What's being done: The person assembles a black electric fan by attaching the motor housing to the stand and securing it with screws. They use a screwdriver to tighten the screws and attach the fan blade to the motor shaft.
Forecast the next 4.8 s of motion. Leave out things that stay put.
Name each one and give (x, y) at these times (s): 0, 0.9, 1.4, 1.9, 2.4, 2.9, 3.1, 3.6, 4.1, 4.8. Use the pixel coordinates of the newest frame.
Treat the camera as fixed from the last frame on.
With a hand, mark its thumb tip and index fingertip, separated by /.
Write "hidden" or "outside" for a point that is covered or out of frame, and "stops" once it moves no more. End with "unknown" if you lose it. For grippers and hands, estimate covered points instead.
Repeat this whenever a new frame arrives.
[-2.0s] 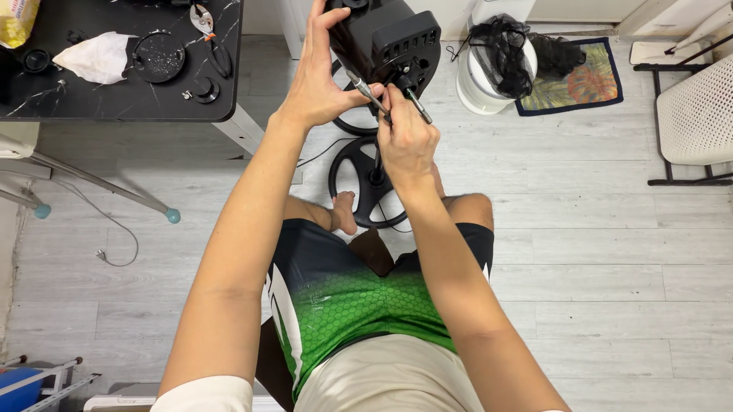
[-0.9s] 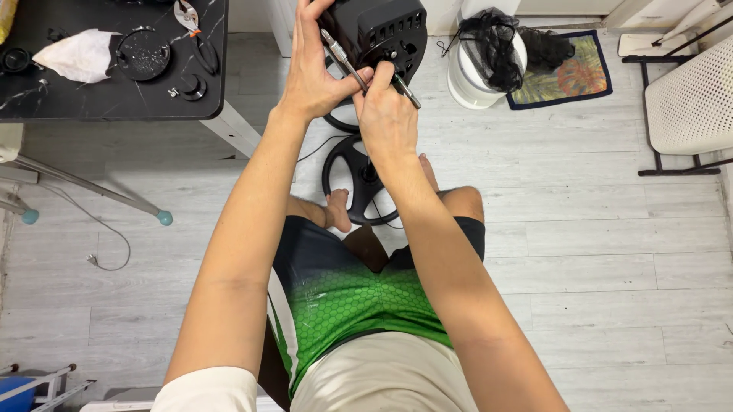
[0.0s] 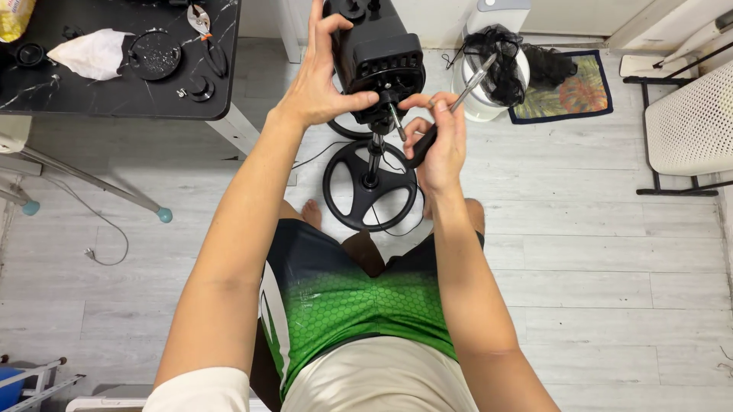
black-handled socket screwdriver: (451, 109) (452, 55) (457, 61) (452, 40) (457, 52) (430, 64) (424, 65) (422, 51) (428, 51) (443, 47)
left hand: (374, 100)/(346, 22) (372, 118)/(342, 38) (377, 108)/(357, 58) (372, 95)/(356, 61) (378, 96)/(363, 68) (384, 80)/(381, 54) (384, 79)/(382, 61) (292, 41)/(301, 60) (361, 46)/(329, 35) (362, 44)/(331, 35)
right hand: (445, 103)/(433, 104) (443, 47)/(437, 52) (449, 47)/(441, 55) (443, 30)/(435, 37) (448, 34)/(442, 36) (392, 61)/(394, 60) (389, 71)/(389, 73) (408, 73)/(398, 35) (398, 70)/(398, 44) (402, 65)/(406, 30)

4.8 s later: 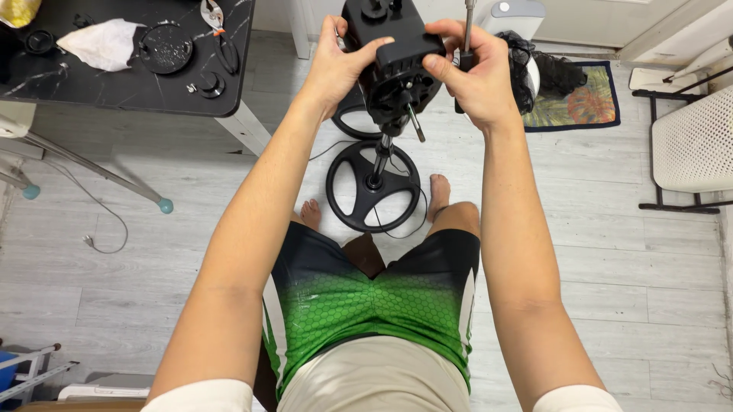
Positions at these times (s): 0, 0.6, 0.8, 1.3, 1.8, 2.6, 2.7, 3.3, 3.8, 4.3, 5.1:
black fan motor housing on stand: (393, 55) (390, 50) (389, 47) (390, 50) (384, 55) (382, 75) (388, 77) (401, 86) (404, 87) (398, 85) (408, 76)
black-handled socket screwdriver: (466, 48) (457, 88) (454, 94) (437, 90) (451, 80) (481, 57) (511, 43) (501, 55) (508, 50) (498, 114) (481, 79)
left hand: (383, 39)/(351, 28) (382, 113)/(352, 115) (378, 110)/(347, 112) (366, 28)/(330, 2) (368, 34)/(325, 31) (381, 67)/(325, 53) (391, 69)/(332, 35) (425, 106)/(415, 47) (438, 112)/(419, 55) (425, 104)/(401, 48) (420, 96)/(408, 36)
right hand: (424, 64)/(430, 28) (423, 92)/(431, 73) (423, 91)/(430, 73) (402, 109)/(424, 116) (421, 98)/(433, 110) (442, 87)/(471, 77) (441, 74)/(485, 56) (439, 92)/(491, 64) (444, 89)/(496, 64) (464, 100)/(480, 119) (450, 67)/(457, 56)

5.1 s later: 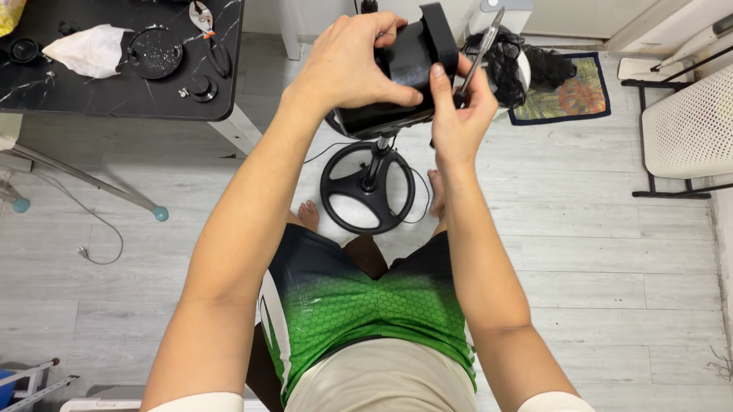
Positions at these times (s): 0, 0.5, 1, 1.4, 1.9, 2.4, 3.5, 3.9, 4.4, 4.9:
black fan motor housing on stand: (395, 80) (409, 87) (416, 95) (411, 95) (408, 94) (410, 96) (409, 95) (409, 99) (413, 96) (408, 97)
black-handled socket screwdriver: (467, 80) (487, 67) (497, 78) (491, 76) (477, 59) (481, 57) (468, 48) (477, 53) (482, 42) (486, 23)
left hand: (408, 100)/(393, 40) (429, 112)/(407, 64) (433, 124)/(412, 73) (441, 121)/(417, 64) (443, 105)/(405, 75) (443, 110)/(412, 75) (438, 113)/(411, 73) (443, 116)/(409, 77) (432, 125)/(409, 76) (433, 126)/(422, 62)
right hand: (436, 70)/(442, 59) (448, 68)/(462, 65) (456, 70)/(464, 73) (450, 86)/(465, 46) (446, 81)/(447, 31) (449, 78)/(445, 43) (445, 83)/(446, 39) (454, 82)/(450, 42) (485, 55)/(452, 36) (488, 30)/(454, 39)

